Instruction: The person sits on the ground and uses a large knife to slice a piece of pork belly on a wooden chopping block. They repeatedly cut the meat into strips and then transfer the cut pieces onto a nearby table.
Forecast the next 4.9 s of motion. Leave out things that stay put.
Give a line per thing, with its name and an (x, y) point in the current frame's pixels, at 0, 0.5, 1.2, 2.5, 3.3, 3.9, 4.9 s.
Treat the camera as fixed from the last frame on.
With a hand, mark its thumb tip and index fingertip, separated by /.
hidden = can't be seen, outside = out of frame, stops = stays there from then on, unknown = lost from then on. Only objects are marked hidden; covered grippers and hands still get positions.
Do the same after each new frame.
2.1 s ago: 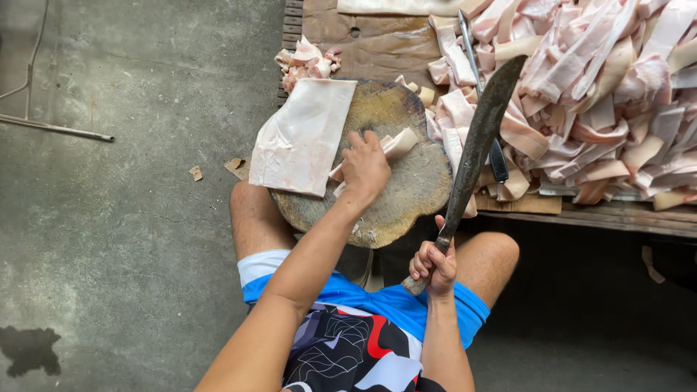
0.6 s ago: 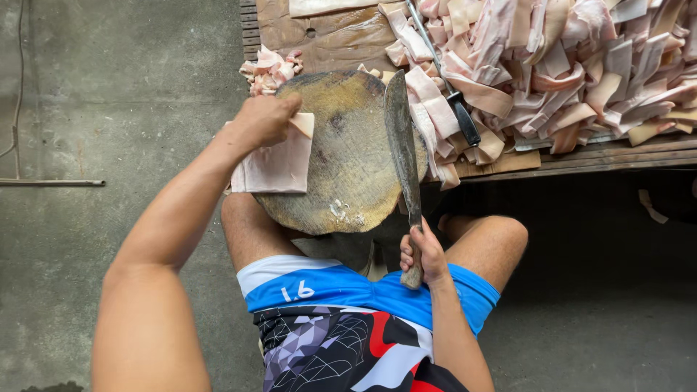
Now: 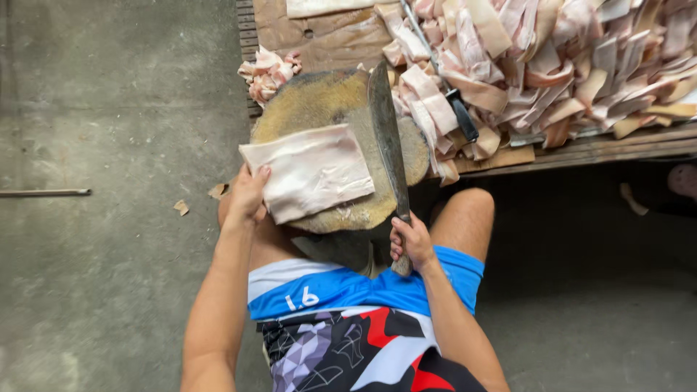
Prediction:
large machete-like knife: (394, 169) (367, 151) (370, 164) (351, 166) (353, 131) (354, 159) (331, 172)
short rectangular pork slab: (310, 171) (321, 172) (323, 175) (309, 172) (308, 180) stops
left hand: (267, 164)/(264, 150) (287, 161)/(285, 145) (278, 162)/(275, 147) (284, 167)/(279, 153) (289, 169)/(285, 159) (289, 168)/(286, 155) (293, 165)/(293, 163)
right hand: (395, 221)/(398, 211) (387, 225)/(390, 196) (392, 228)/(391, 203) (378, 228)/(376, 207) (395, 240)/(398, 207) (386, 225)/(387, 196) (365, 234)/(361, 210)

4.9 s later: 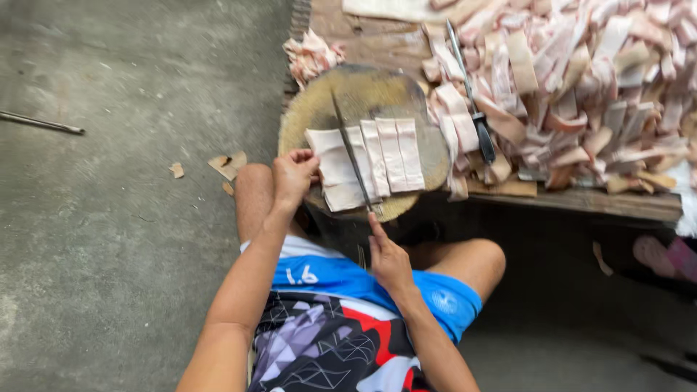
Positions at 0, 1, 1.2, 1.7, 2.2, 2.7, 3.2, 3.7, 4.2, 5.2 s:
large machete-like knife: (355, 167) (333, 152) (344, 147) (475, 186) (470, 180) (483, 172) (559, 188) (498, 132) (480, 141) (533, 171)
bunch of pale pork strips: (394, 156) (394, 156) (394, 156) (402, 148) (407, 140) (403, 134) (631, 12) hidden hidden hidden
long pork slab with red stamp: (392, 9) (392, 9) (392, 9) (392, 9) (392, 9) (392, 9) (392, 9) (392, 9) (406, 7) (511, 29)
left hand: (316, 153)/(316, 151) (335, 168)/(325, 179) (352, 164)/(343, 168) (358, 168)/(423, 178) (375, 183)/(412, 168) (383, 171)/(388, 164) (572, 104)/(575, 57) (369, 72)/(378, 48) (380, 18)/(380, 19) outside/(417, 8)
right hand: (372, 234)/(375, 210) (353, 227)/(356, 200) (367, 228)/(382, 198) (438, 243)/(451, 224) (435, 242)/(450, 217) (441, 238)/(457, 213) (482, 241)/(503, 219) (471, 192)/(474, 171) (455, 201)/(458, 181) (491, 231)/(498, 205)

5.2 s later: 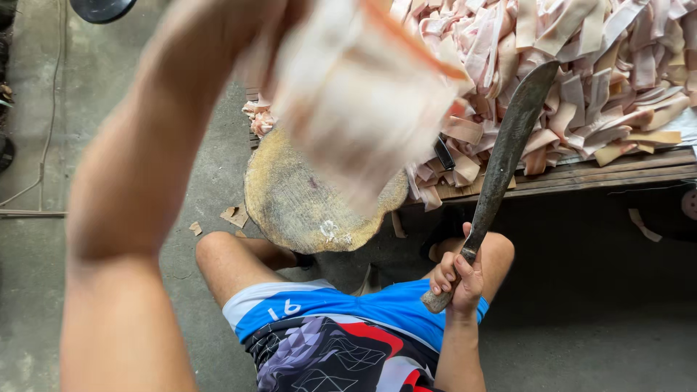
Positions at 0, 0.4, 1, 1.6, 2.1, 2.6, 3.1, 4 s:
large machete-like knife: (495, 183) (408, 205) (380, 165) (366, 198) (338, 194) (340, 193) (343, 180) (347, 162)
long pork slab with red stamp: (359, 98) (316, 210) (311, 210) (301, 218) (290, 220) stops
left hand: (295, 62)/(304, 68) (250, 200)/(264, 196) (263, 209)/(265, 204) (257, 211)/(257, 204) (258, 210)/(260, 200) (260, 209)/(259, 200) (259, 205)/(260, 195) (264, 205)/(264, 195)
right hand: (460, 256)/(467, 224) (410, 274)/(423, 242) (394, 289)/(408, 254) (385, 263)/(387, 234) (361, 263)/(363, 234) (368, 265)/(367, 243) (372, 263)/(372, 236) (379, 288)/(379, 259)

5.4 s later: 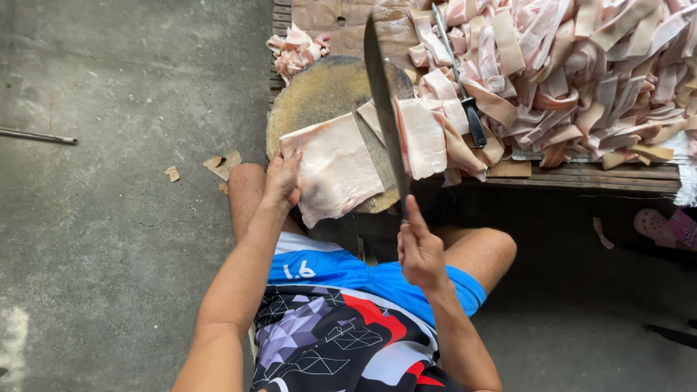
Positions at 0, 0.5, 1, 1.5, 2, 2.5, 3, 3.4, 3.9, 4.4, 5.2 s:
large machete-like knife: (392, 136) (365, 169) (364, 145) (359, 149) (497, 126) (364, 176) (405, 152) (374, 159) (379, 169) (444, 131) (365, 138)
long pork slab with red stamp: (332, 169) (337, 177) (340, 188) (341, 168) (337, 167) (292, 147) (343, 174) (343, 177) (340, 179) stops
bunch of pink pork strips: hidden hidden (395, 139) (395, 139) (395, 139) (395, 139) (432, 130) (407, 133) stops
ragged pork slab piece: (427, 137) (427, 137) (427, 137) (427, 137) (427, 137) (427, 137) (455, 138) stops
left hand: (299, 151)/(298, 139) (301, 153)/(300, 141) (318, 163)/(321, 152) (312, 146)/(312, 140) (307, 146)/(307, 138) (268, 132)/(266, 123) (327, 169)/(320, 150) (303, 173)/(304, 165) (300, 171)/(302, 163) (301, 170)/(303, 163) (306, 170)/(308, 163)
right hand: (405, 233)/(413, 203) (382, 238)/(382, 213) (386, 212)/(390, 187) (374, 230)/(378, 204) (408, 254)/(410, 242) (386, 245)/(390, 220) (409, 222)/(424, 191) (384, 239)/(393, 210) (393, 245)/(402, 220) (413, 261)/(430, 240) (384, 254)/(392, 232)

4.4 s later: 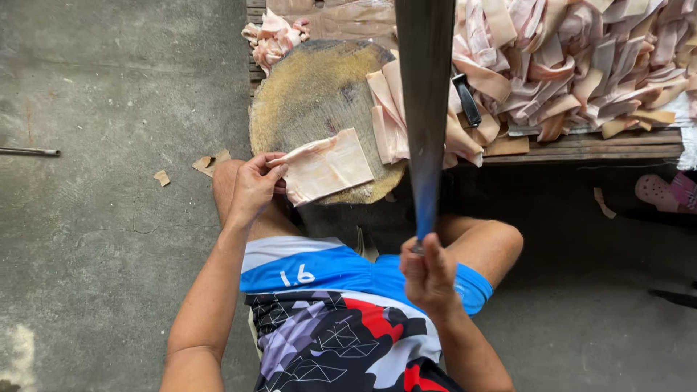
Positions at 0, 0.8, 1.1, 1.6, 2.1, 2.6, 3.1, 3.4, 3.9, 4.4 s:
large machete-like knife: (426, 114) (346, 128) (359, 139) (340, 157) (369, 114) (323, 156) (437, 159) (482, 166) (473, 168) (381, 125)
bunch of pink pork strips: (388, 114) (388, 114) (388, 114) (388, 114) (388, 114) (388, 114) (399, 111) (398, 116) (375, 118) (326, 104)
left hand: (285, 167)/(287, 159) (290, 166)/(292, 158) (299, 157)/(300, 150) (306, 156)/(303, 151) (294, 153)/(294, 142) (285, 161)/(276, 149) (375, 140)/(385, 113) (340, 148)/(408, 153) (355, 139)/(365, 131) (316, 133)/(303, 107)
right hand: (405, 251)/(420, 229) (376, 246)/(381, 223) (385, 224)/(388, 195) (368, 235)/(369, 208) (399, 240)/(406, 207) (357, 235)/(358, 207) (421, 236)/(412, 227) (449, 231)/(440, 225) (432, 224)/(428, 231) (386, 189)/(406, 171)

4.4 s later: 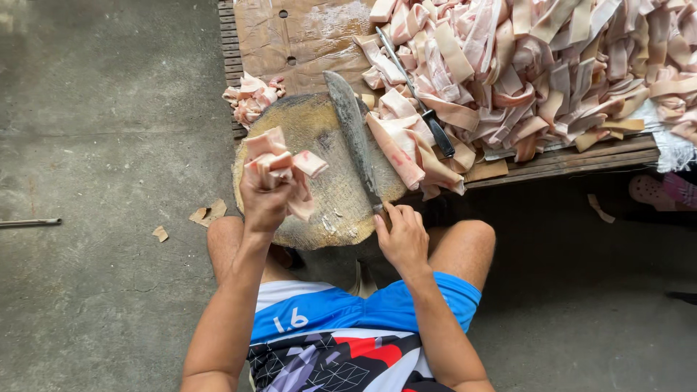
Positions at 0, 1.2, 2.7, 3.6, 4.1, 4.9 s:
large machete-like knife: (360, 156) (367, 177) (385, 150) (539, 159) (362, 156) (481, 156)
ragged pork slab piece: (408, 150) (401, 103) (322, 177) (312, 182) (309, 181) (305, 187)
left hand: (297, 175)/(281, 153) (369, 96)/(405, 82) (259, 176)/(261, 173) (243, 196)/(239, 187) (248, 194)/(246, 186) (247, 194)/(249, 187)
right hand: (373, 216)/(391, 196) (377, 232)/(392, 213) (393, 221)/(404, 196) (411, 268)/(430, 249) (388, 235)/(388, 206) (401, 272)/(413, 251)

